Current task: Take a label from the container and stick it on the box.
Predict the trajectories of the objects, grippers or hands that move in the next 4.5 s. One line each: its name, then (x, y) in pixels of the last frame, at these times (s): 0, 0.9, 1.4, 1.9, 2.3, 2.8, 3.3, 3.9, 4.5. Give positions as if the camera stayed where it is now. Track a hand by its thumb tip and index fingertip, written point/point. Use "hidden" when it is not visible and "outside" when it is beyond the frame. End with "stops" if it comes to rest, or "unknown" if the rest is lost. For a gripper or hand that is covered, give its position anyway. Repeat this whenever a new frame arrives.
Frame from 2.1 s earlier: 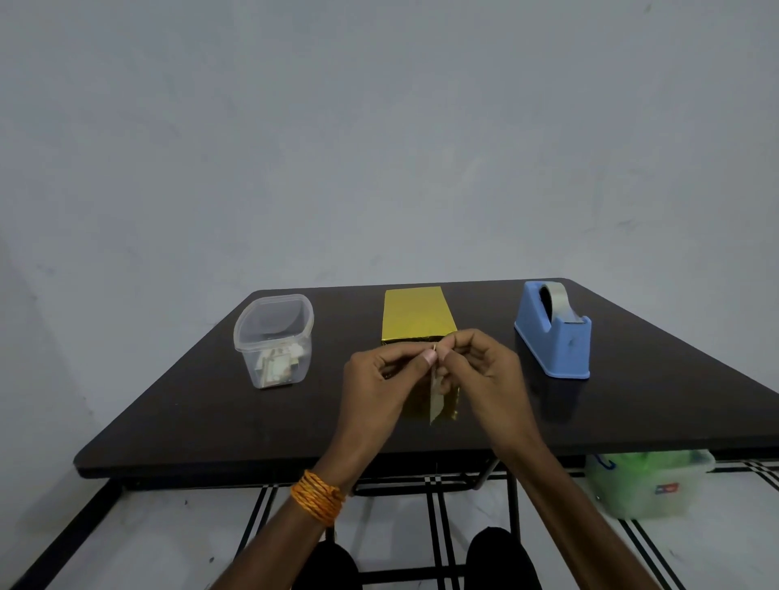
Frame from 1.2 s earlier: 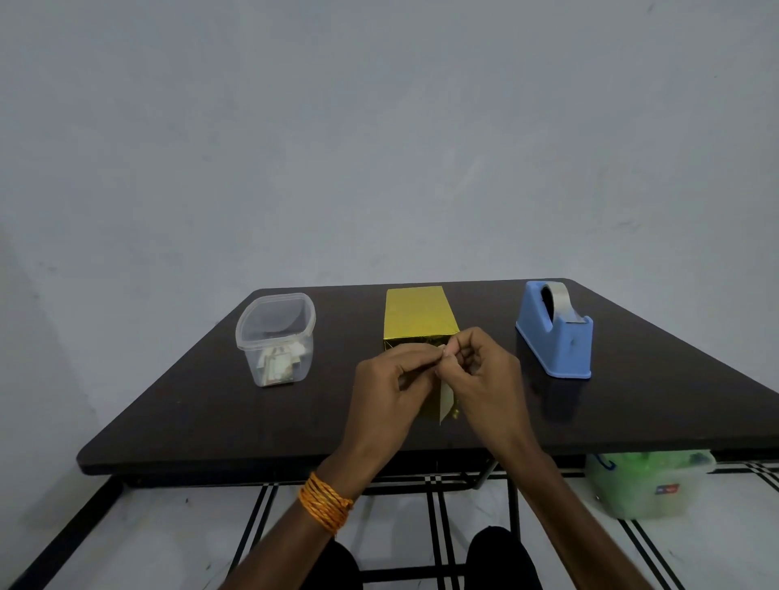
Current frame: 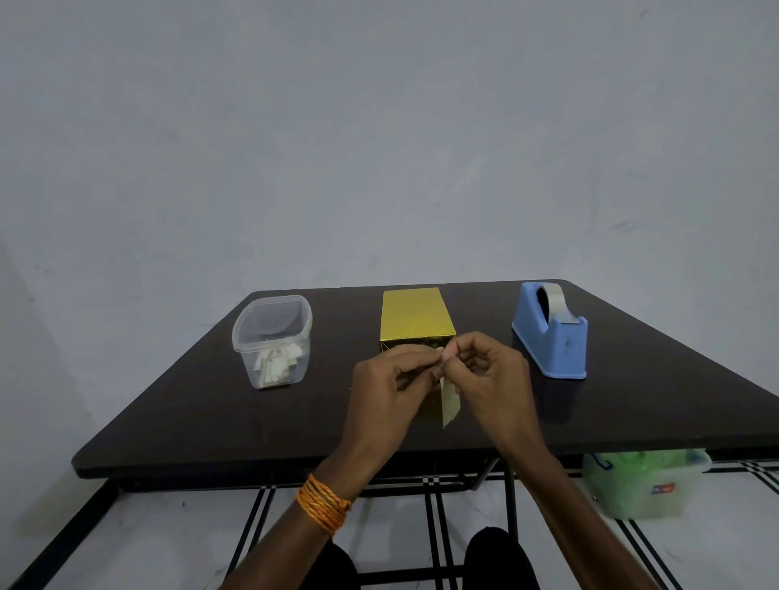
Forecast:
purple-bordered white label: (446, 392) (451, 397) (410, 348) (282, 326) (261, 316) (294, 320) (354, 324) (390, 279) (417, 292)
pale yellow backing paper: (450, 400) (453, 405) (442, 352) (420, 356) (332, 380) (355, 364) stops
left hand: (436, 367)/(445, 347) (437, 352)/(443, 355) (382, 349)/(389, 354) (260, 328)/(270, 329) (241, 318)/(250, 319) (277, 312)/(288, 317) (336, 295)/(343, 301) (350, 283)/(347, 284) (359, 288)/(353, 255)
right hand: (443, 357)/(439, 362) (436, 353)/(441, 365) (462, 347)/(458, 360) (428, 333)/(430, 345) (326, 359)/(334, 359) (349, 325)/(343, 329) (342, 298)/(352, 301) (412, 268)/(415, 270) (429, 270)/(431, 273)

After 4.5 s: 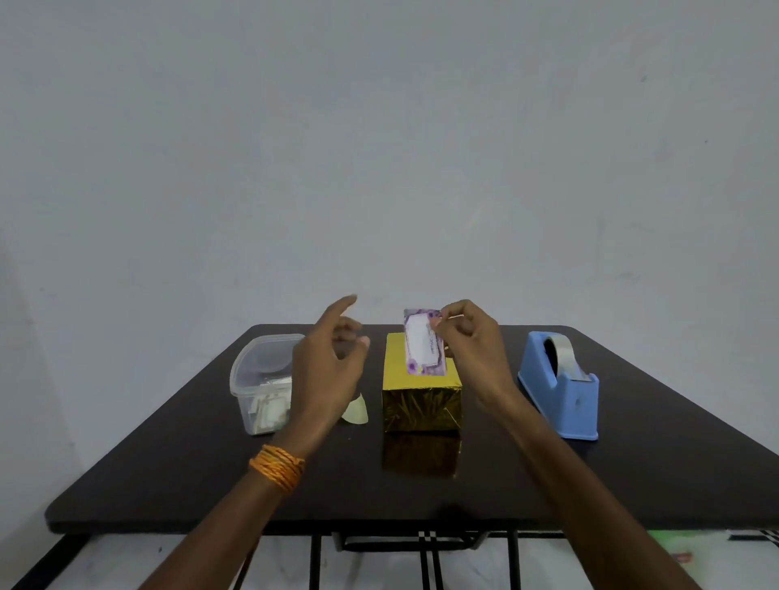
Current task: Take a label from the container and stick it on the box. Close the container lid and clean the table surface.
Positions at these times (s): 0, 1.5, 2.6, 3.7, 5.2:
left hand: (364, 336)/(360, 302) (394, 330)/(392, 328) (400, 339)/(401, 334) (380, 342)/(378, 339) (251, 355)/(248, 347)
right hand: (436, 319)/(438, 323) (429, 333)/(432, 334) (429, 337)/(432, 338) (452, 332)/(449, 340) (298, 307)/(307, 339)

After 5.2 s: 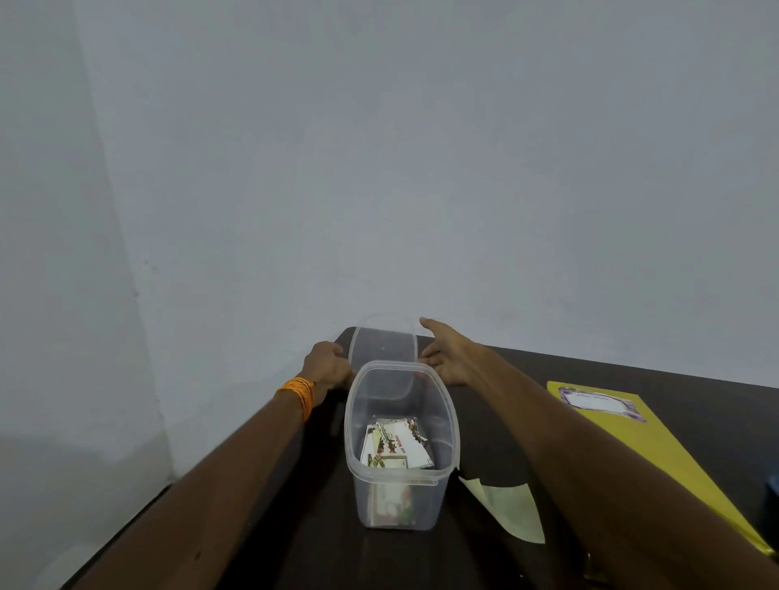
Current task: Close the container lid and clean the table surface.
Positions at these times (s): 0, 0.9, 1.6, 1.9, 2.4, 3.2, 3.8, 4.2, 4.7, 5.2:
clear plastic label container: (400, 450) (400, 450) (400, 450) (400, 450) (400, 450) (397, 467) (401, 464) (397, 465) (398, 463) (376, 452)
clear plastic lid: (383, 352) (400, 400) (398, 400) (396, 401) (394, 405) (395, 406) (398, 394) (396, 397) (400, 394) (378, 398)
left hand: (353, 375)/(350, 363) (352, 388)/(364, 388) (351, 374)/(357, 375) (366, 377)/(368, 354) (373, 375)/(369, 358) (394, 367)/(393, 347) (381, 396)/(364, 370) (379, 396)/(362, 387) (386, 395)/(367, 372) (365, 484)/(339, 421)
right hand: (417, 321)/(419, 361) (437, 391)/(434, 392) (432, 385)/(433, 378) (425, 391)/(434, 354) (411, 387)/(430, 379) (399, 387)/(437, 374) (398, 393)/(427, 382) (409, 408)/(440, 393) (410, 407)/(434, 396) (371, 463)/(389, 439)

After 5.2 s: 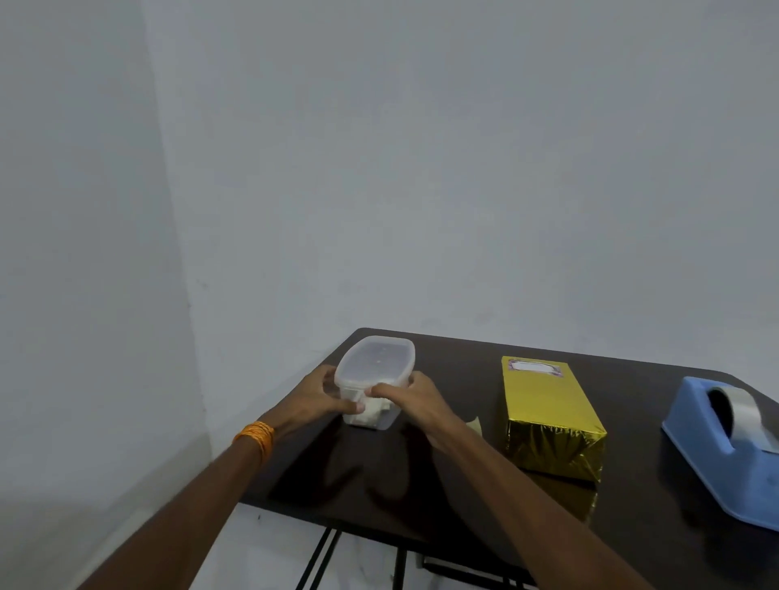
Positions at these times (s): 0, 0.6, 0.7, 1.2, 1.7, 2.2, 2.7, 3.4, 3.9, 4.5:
clear plastic label container: (374, 397) (359, 357) (360, 354) (360, 347) stops
clear plastic lid: (375, 362) (361, 333) (363, 329) stops
blue tape dispenser: (727, 448) (727, 448) (727, 448) (727, 448) (727, 448) (728, 444) outside outside stops
left hand: (365, 408)/(349, 379) (347, 367)/(338, 354) (348, 362)/(340, 351) (339, 354)/(325, 336) (541, 331)/(535, 320) (718, 433)/(697, 434) outside outside (747, 371)/(732, 356) (530, 387)/(518, 403)
right hand: (367, 392)/(381, 385) (350, 368)/(365, 351) (352, 363)/(366, 348) (369, 355)/(391, 340) (567, 339)/(580, 321) (715, 446)/(774, 431) outside outside (753, 403)/(777, 379) (555, 393)/(565, 389)

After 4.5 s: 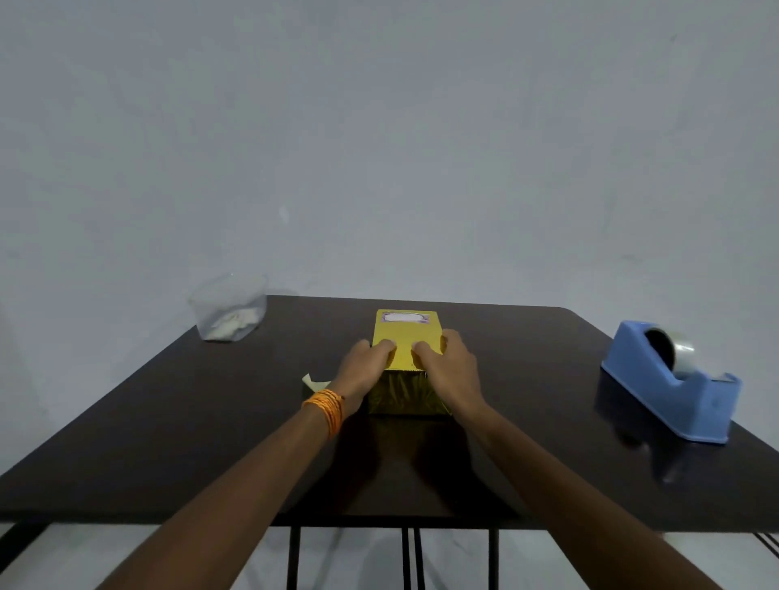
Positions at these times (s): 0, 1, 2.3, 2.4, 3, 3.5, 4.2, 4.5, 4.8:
pale yellow backing paper: (314, 384) (314, 384) (331, 384) (338, 370) (473, 282) (559, 257) (653, 243) (774, 254) outside
gold wrapped box: (407, 356) (391, 304) (391, 313) stops
left hand: (396, 339)/(389, 355) (379, 293)/(374, 300) (316, 388)/(321, 390) (328, 380)/(331, 373) (467, 285)/(466, 284) (563, 267)/(560, 253) (652, 252)/(638, 256) (769, 257)/(761, 257) outside
right hand: (419, 341)/(429, 337) (396, 298)/(410, 290) (330, 390)/(332, 389) (342, 378)/(340, 376) (474, 283)/(473, 282) (562, 263)/(557, 267) (662, 242)/(657, 244) outside/(774, 261) outside

